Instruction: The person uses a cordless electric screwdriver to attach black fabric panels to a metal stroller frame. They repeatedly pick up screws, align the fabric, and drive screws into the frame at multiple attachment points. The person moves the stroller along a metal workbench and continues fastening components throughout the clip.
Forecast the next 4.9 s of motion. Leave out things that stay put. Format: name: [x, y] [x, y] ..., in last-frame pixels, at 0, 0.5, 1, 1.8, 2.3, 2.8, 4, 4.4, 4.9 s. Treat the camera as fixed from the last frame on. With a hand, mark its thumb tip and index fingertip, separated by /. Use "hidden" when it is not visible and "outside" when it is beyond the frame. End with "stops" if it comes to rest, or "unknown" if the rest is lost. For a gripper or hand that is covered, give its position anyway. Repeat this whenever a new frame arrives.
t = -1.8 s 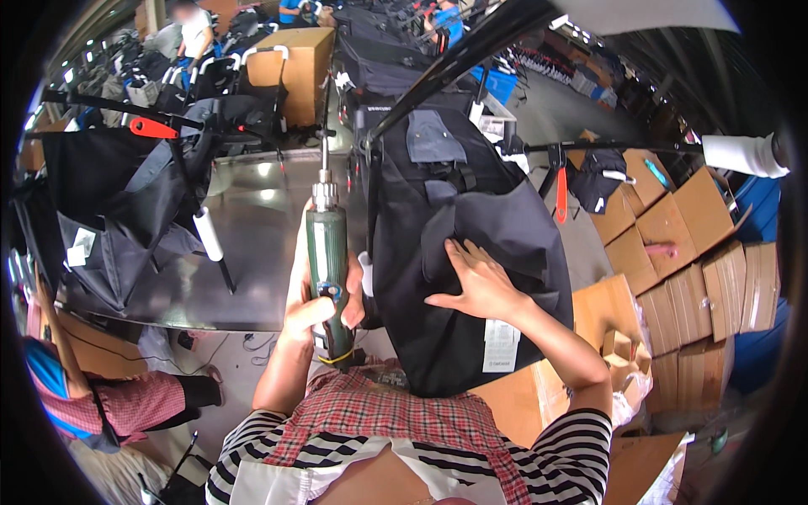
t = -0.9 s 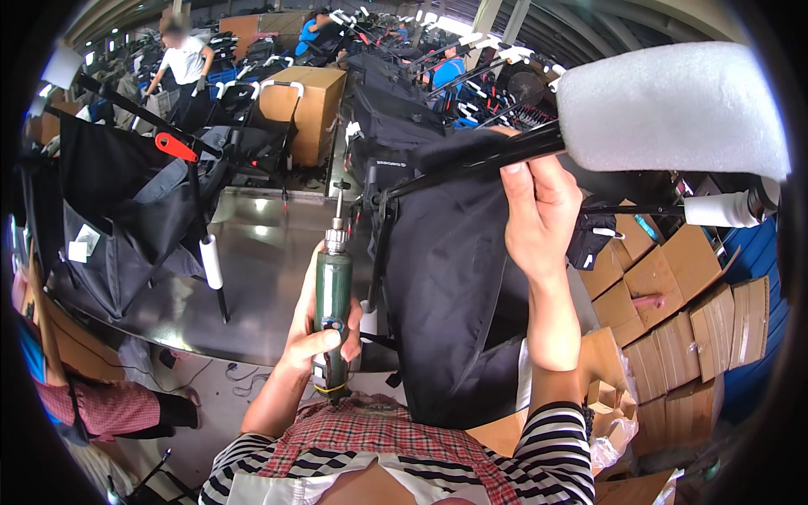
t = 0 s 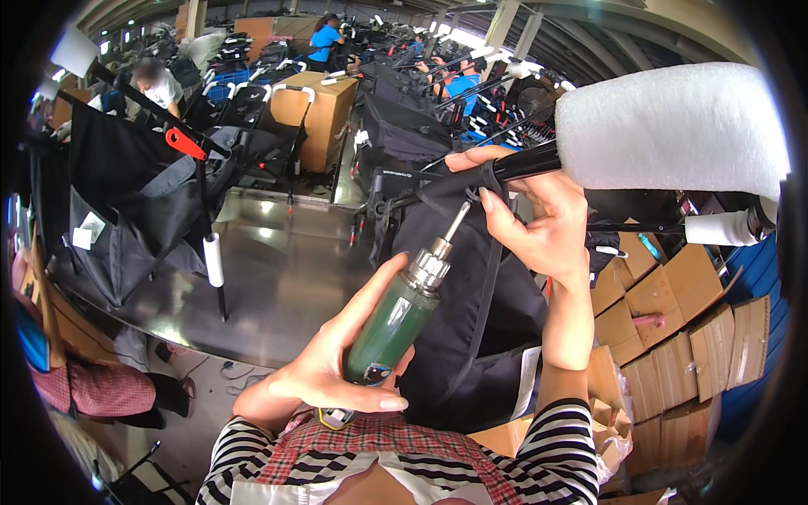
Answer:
green electric screwdriver: [390, 324] [418, 331] [410, 372] [370, 374] [440, 387] [427, 387] [402, 386] [330, 315] [309, 292]
black stroller with fabric seat: [461, 271] [467, 268] [474, 292] [450, 293] [450, 293] [450, 293] [450, 293] [455, 290] [467, 269]
small black screw: hidden hidden hidden hidden [587, 347] [521, 307] [508, 316] [378, 158] [339, 168]
left hand: [405, 406]/[398, 260] [433, 403]/[419, 265] [368, 447]/[419, 308] [332, 435]/[389, 400] [422, 451]/[451, 343] [419, 459]/[443, 337] [383, 456]/[424, 333] [314, 387]/[333, 238] [301, 337]/[316, 239]
right hand: [488, 192]/[473, 167] [496, 194]/[475, 155] [554, 230]/[554, 207] [534, 402]/[534, 399] [581, 351]/[580, 351] [530, 304]/[524, 305] [514, 309]/[513, 312] [367, 374]/[359, 340] [395, 272]/[402, 278]

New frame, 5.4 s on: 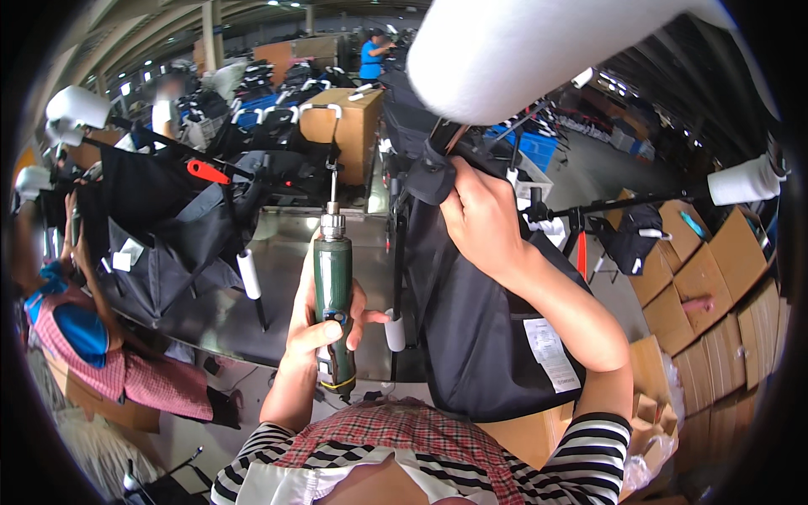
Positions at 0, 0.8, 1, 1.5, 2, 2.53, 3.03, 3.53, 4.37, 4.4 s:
green electric screwdriver: [332, 288] [332, 244] [343, 227] [369, 213] [384, 314] [399, 310] [399, 317] [372, 402] [462, 334] [462, 334]
black stroller with fabric seat: [480, 278] [467, 269] [468, 277] [475, 268] [473, 276] [476, 275] [476, 277] [466, 291] [458, 254] [459, 255]
small black screw: [335, 164] [307, 105] [318, 101] [346, 81] [409, 200] [415, 193] hidden hidden hidden hidden
left hand: [338, 324]/[335, 245] [351, 271]/[317, 192] [368, 251]/[319, 170] [406, 239]/[335, 152] [411, 369]/[368, 257] [432, 358]/[384, 255] [390, 345]/[414, 266] [370, 420]/[386, 382] [440, 398]/[472, 292] [440, 398]/[472, 293]
right hand: [438, 184]/[437, 169] [417, 200]/[432, 191] [423, 200]/[435, 199] [445, 188]/[474, 129] [426, 194]/[422, 162] [429, 193]/[426, 165] [432, 204]/[433, 166] [595, 311]/[585, 313] [459, 354]/[470, 352] [459, 354]/[465, 353]

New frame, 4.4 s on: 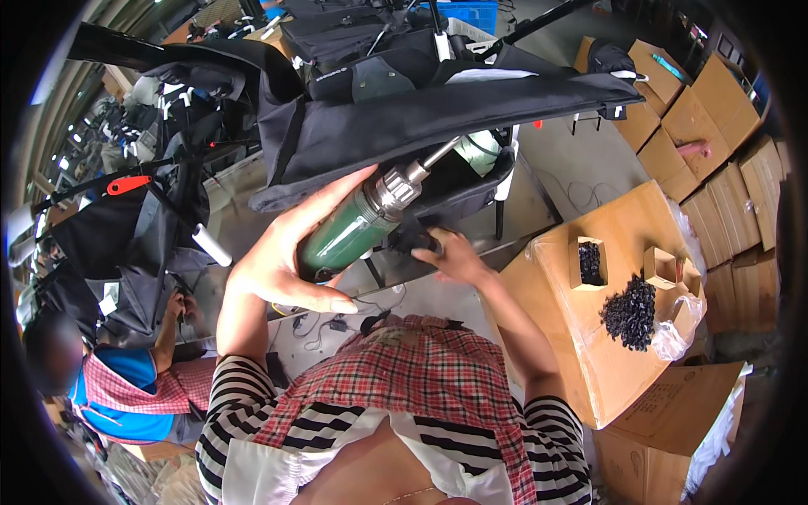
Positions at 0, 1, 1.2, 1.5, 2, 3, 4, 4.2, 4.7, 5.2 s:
green electric screwdriver: [356, 226] [380, 188] [369, 176] [376, 174] [370, 159] [376, 133] [372, 138] [359, 151] [324, 192] [317, 267]
black stroller with fabric seat: [404, 136] [418, 101] [436, 100] [432, 105] [433, 90] [437, 81] [442, 77] [410, 89] [412, 104] [422, 117]
left hand: [350, 313]/[362, 172] [353, 260]/[351, 124] [355, 246]/[374, 118] [360, 258]/[376, 124] [369, 247]/[367, 106] [375, 222]/[383, 93] [380, 229]/[388, 98] [391, 232]/[389, 104] [405, 276]/[406, 125] [395, 324]/[383, 184]
right hand: [423, 241]/[432, 238] [724, 258]/[723, 250] [754, 319]/[755, 313] [726, 208]/[720, 206] [491, 95]/[496, 93] [516, 109]/[514, 90] [510, 88]/[523, 97] [515, 102]/[537, 99] [613, 112]/[611, 113] [511, 103]/[496, 112]

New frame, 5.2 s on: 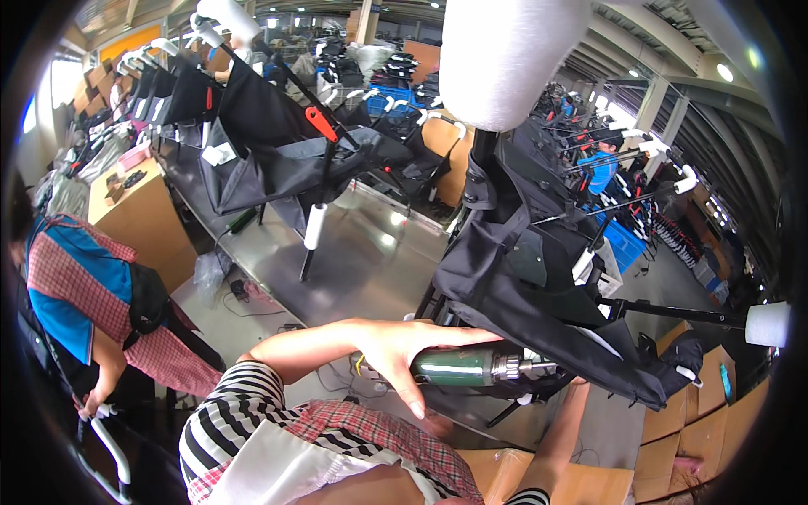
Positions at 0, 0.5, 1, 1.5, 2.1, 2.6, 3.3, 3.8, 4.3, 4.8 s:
green electric screwdriver: [461, 367] [278, 268] [236, 351] [365, 354] [380, 314] [402, 286] hidden hidden hidden hidden
black stroller with fabric seat: [530, 303] [415, 237] [314, 219] [314, 204] stops
left hand: [414, 420]/[494, 340] [285, 319]/[302, 233] [245, 330]/[252, 300] [366, 366]/[358, 359] [383, 328]/[362, 329] [447, 283]/[433, 263] [432, 171]/[419, 183] [410, 166]/[393, 178] [406, 154]/[389, 157] [401, 133]/[384, 141]
right hand: [592, 344]/[577, 341] [482, 279]/[466, 281] [380, 244]/[368, 261] [444, 332]/[451, 320] [454, 344]/[458, 331] [457, 341]/[460, 327] [454, 348]/[457, 333] stops

